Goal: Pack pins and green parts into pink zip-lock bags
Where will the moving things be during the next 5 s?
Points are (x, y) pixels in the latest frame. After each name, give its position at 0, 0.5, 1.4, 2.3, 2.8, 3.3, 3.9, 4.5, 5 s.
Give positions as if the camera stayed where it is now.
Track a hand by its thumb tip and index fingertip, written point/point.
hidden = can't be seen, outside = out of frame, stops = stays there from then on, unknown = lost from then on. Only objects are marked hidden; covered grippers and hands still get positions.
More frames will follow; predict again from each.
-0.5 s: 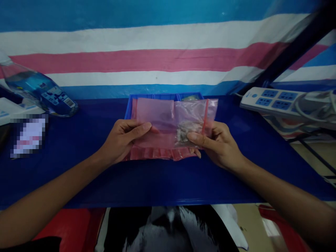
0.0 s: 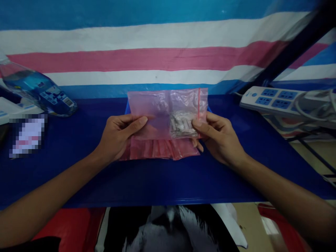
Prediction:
pink zip-lock bag with parts: (168, 115) (168, 126) (158, 127) (139, 110) (141, 106) stops
left hand: (149, 121)/(150, 117) (136, 123)/(136, 118) (130, 113)/(131, 108) (135, 107)/(132, 93) (143, 123)/(148, 114) (144, 123)/(146, 118) (146, 125)/(149, 117) (147, 127)/(151, 120) (157, 125)/(160, 119)
right hand: (194, 124)/(193, 130) (204, 132)/(203, 119) (180, 146)/(176, 129) (184, 141)/(177, 122) (182, 150)/(173, 138) (206, 241)/(170, 210) (187, 134)/(176, 126) (185, 135)/(174, 127) (189, 124)/(178, 118)

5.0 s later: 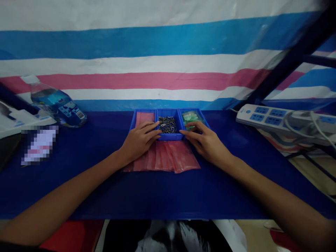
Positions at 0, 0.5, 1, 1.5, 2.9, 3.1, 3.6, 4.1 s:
pink zip-lock bag with parts: (183, 156) (183, 156) (183, 156) (187, 160) (173, 130) (172, 131) (166, 137) (169, 130)
left hand: (160, 137)/(163, 132) (157, 143)/(165, 138) (141, 124)/(147, 122) (158, 137)/(162, 131) (155, 141)/(151, 128) (153, 137)/(149, 128) (137, 135)/(137, 137) unknown
right hand: (189, 137)/(179, 132) (170, 177)/(160, 151) (136, 184)/(124, 163) (174, 147)/(181, 150) (192, 141)/(204, 113) (192, 140)/(196, 126) (200, 147)/(196, 141) (202, 146)/(201, 147)

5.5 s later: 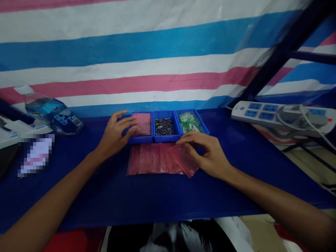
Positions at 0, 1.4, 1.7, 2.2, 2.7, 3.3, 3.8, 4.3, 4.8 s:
pink zip-lock bag with parts: (185, 159) (165, 140) (165, 134) (165, 141) (164, 134) (162, 140) (141, 123) stops
left hand: (136, 128)/(139, 122) (146, 133)/(148, 128) (154, 145)/(148, 122) (142, 140)/(139, 140) unknown
right hand: (186, 147)/(178, 144) (194, 140)/(190, 137) (191, 141)/(191, 123) (194, 148)/(188, 144) (193, 146)/(197, 135) (178, 159)/(168, 151) (182, 151)/(173, 143) (176, 163)/(168, 150) (171, 173)/(165, 152)

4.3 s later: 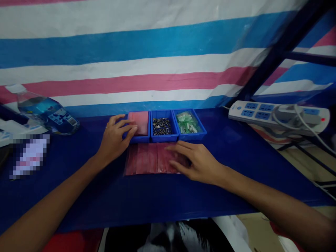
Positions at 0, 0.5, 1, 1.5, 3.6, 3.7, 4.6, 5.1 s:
pink zip-lock bag with parts: (171, 158) (171, 158) (171, 156) (166, 136) (163, 120) (158, 126) (138, 121) (138, 121)
left hand: (136, 130)/(138, 127) (148, 141)/(151, 130) (153, 143)/(158, 135) (152, 166)/(157, 146) (139, 135)/(133, 131) (144, 138)/(138, 135) (133, 126)/(130, 113) (145, 132)/(148, 124)
right hand: (173, 162)/(166, 150) (168, 173)/(162, 152) (185, 156)/(176, 161) (195, 146)/(186, 133) (194, 136)/(191, 142) unknown

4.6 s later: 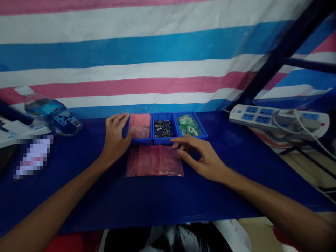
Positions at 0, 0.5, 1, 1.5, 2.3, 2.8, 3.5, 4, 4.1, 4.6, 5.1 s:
pink zip-lock bag with parts: (171, 161) (169, 160) (168, 154) (161, 133) (163, 141) (160, 140) (157, 132) (140, 125) stops
pink zip-lock bag with parts: hidden hidden hidden (162, 161) (162, 161) (162, 161) (162, 161) (162, 161) (162, 161) (163, 152) (164, 160)
left hand: (135, 128)/(133, 115) (146, 134)/(150, 126) (154, 149)/(160, 130) (147, 145)/(144, 121) (135, 149)/(132, 147) unknown
right hand: (179, 154)/(171, 142) (170, 175)/(161, 153) (184, 161)/(170, 159) (190, 144)/(192, 128) (196, 143)/(195, 140) (193, 148)/(192, 145) (180, 152)/(172, 135) (180, 149)/(173, 148) (178, 155)/(171, 153) (172, 161)/(170, 162) (184, 155)/(176, 151)

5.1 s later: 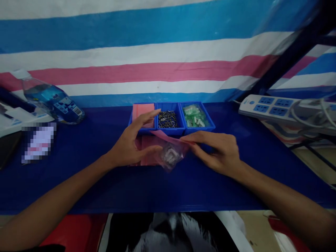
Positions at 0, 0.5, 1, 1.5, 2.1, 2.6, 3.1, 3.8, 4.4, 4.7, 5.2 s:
pink zip-lock bag with parts: (169, 150) (174, 115) (172, 114) (172, 136) (173, 130) (168, 122) (142, 106) (142, 112) stops
pink zip-lock bag with parts: (151, 154) (151, 154) (151, 154) (151, 154) (151, 154) (151, 154) (151, 154) (156, 150) (164, 154) stops
left hand: (162, 150)/(163, 114) (151, 136)/(153, 116) (148, 124)/(148, 118) (143, 134)/(144, 131) (136, 124)/(138, 119) (153, 130)/(155, 133) (133, 111)/(128, 101) (142, 123)/(144, 121) (151, 134)/(156, 127) (159, 133)/(164, 126) (156, 134)/(161, 130)
right hand: (190, 146)/(182, 142) (201, 130)/(204, 130) (201, 125)/(199, 123) (201, 132)/(202, 127) (206, 132)/(209, 126) (190, 143)/(181, 135) (189, 139)/(180, 126) (169, 180)/(158, 170) (174, 164)/(169, 152) (185, 134)/(177, 126) (175, 155)/(168, 141)

